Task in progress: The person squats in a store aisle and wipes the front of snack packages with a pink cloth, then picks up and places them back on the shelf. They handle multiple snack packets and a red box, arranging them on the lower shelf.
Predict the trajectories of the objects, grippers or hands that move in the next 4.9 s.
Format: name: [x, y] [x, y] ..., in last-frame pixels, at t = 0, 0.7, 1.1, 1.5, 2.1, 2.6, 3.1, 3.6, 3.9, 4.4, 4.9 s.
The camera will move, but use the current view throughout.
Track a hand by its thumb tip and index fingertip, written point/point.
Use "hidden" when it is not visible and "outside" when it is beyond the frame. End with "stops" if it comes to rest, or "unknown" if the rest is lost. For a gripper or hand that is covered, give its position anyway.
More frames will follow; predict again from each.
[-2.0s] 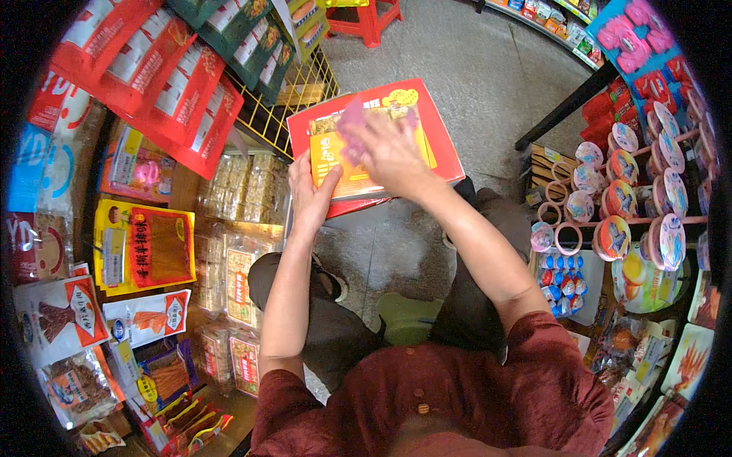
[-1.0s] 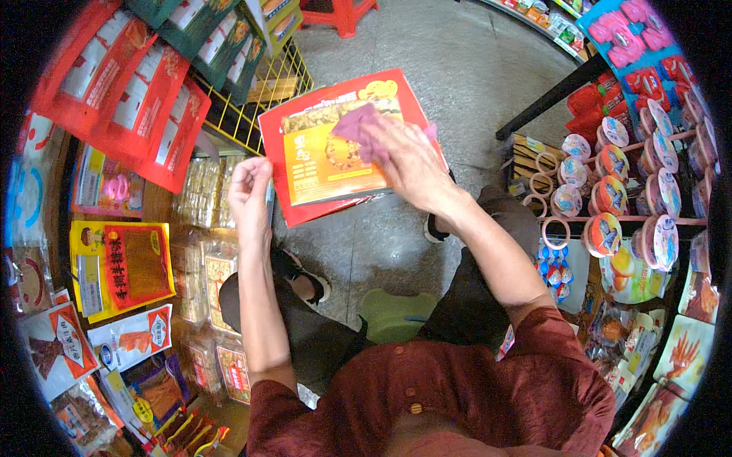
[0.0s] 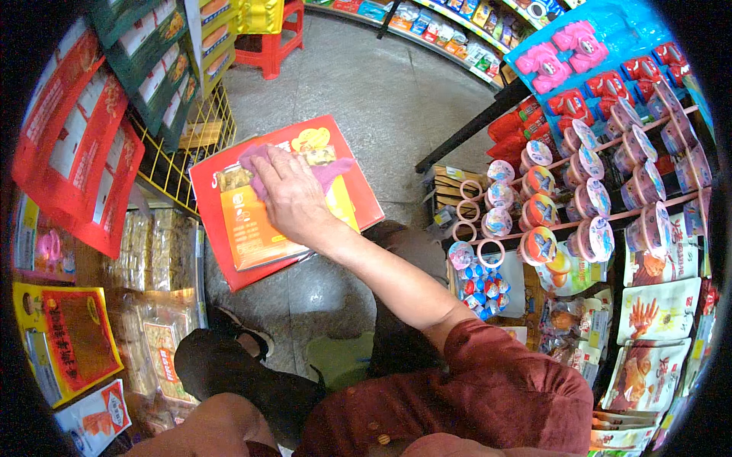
pink cloth: [284, 168] [283, 170] [316, 149] [332, 136] [221, 208] [343, 122] [313, 150] [291, 216] [328, 168] [370, 122] [327, 124]
orange-labelled pastry pack: [284, 209] [284, 209] [284, 205] [286, 205] [290, 160] [276, 196] [234, 170] [238, 160] [262, 165] [276, 192] [280, 192]
right hand: [269, 187]/[259, 157] [267, 186]/[259, 158] [319, 149]/[318, 139] [334, 132]/[329, 120] [242, 233]/[227, 219] [359, 100]/[335, 98] [333, 122]/[307, 120] [292, 181]/[273, 182] [332, 130]/[306, 132] [386, 101]/[368, 99] [344, 102]/[330, 108]

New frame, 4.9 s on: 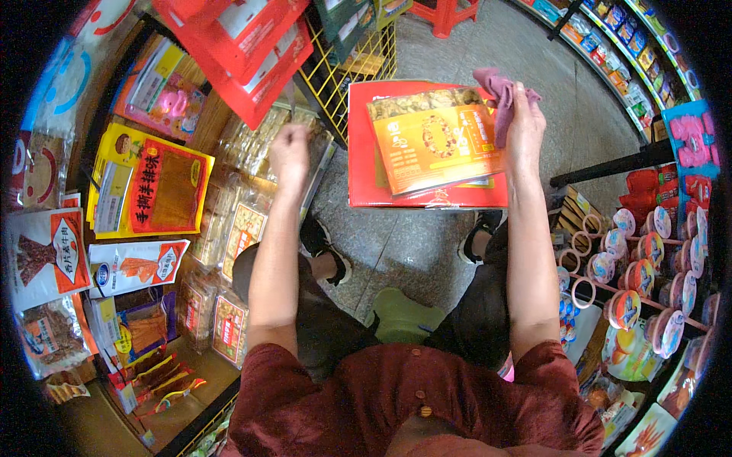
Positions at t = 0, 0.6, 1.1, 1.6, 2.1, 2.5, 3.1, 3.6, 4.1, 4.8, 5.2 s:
pink cloth: [499, 98] [498, 91] [500, 91] [528, 100] [409, 110] [479, 88] [527, 120] [416, 144] [410, 174] [440, 81] [573, 116]
clear pack of raisin pastries: [300, 135] [292, 146] [265, 212] [436, 136] [453, 115] [432, 122] [438, 120] [430, 101] [474, 110] [474, 145] [451, 144]
left hand: [308, 127]/[304, 131] [299, 177]/[271, 171] [239, 244]/[213, 227] [365, 115]/[363, 105] [357, 96]/[370, 93] [360, 97]/[374, 100] [360, 98]/[373, 101] [369, 101]/[354, 87] [435, 157]/[353, 82] [469, 184]/[430, 116] [394, 105]/[401, 91]
right hand: [520, 85]/[505, 85] [515, 77]/[497, 79] [520, 79]/[499, 74] [547, 87]/[528, 81] [391, 138]/[385, 107] [456, 100]/[464, 73] [517, 127]/[526, 106] [419, 183]/[426, 153] [429, 167]/[425, 149] [445, 96]/[441, 84] [570, 74]/[553, 77]

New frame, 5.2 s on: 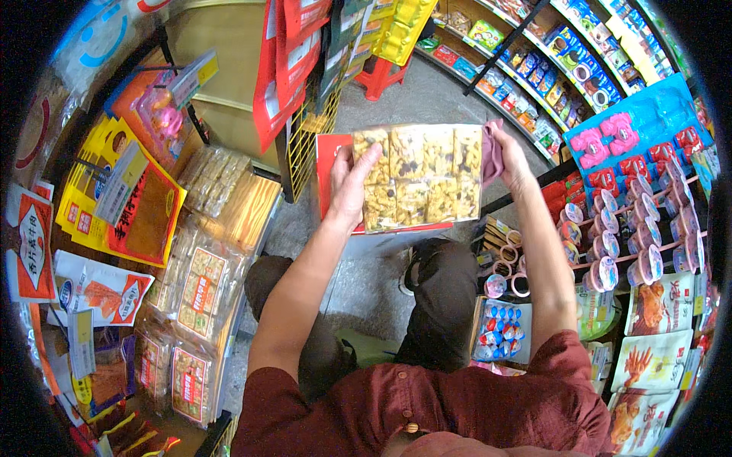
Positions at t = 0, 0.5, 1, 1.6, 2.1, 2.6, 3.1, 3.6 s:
pink cloth: [492, 152] [461, 175] [449, 209] [470, 190] [344, 276] [319, 281] [332, 258] [374, 269]
clear pack of raisin pastries: [417, 175] [399, 178] [408, 164] [419, 153] stops
clear pack of raisin pastries: [218, 182] [218, 182] [218, 182] [218, 182] [218, 182] [236, 184] [241, 204] [328, 258]
left hand: [375, 149]/[373, 141] [363, 154]/[347, 154] [375, 146]/[370, 143] [291, 157]/[293, 155] [232, 211]/[211, 196] [238, 210]/[215, 197] [224, 222]/[199, 215] [277, 259]/[276, 238]
right hand: [489, 123]/[477, 127] [469, 164]/[458, 160] [457, 163]/[446, 165] [472, 186]/[459, 188] [333, 297]/[336, 285] [326, 281]/[328, 274] [332, 262]/[340, 253] [369, 270]/[373, 252]

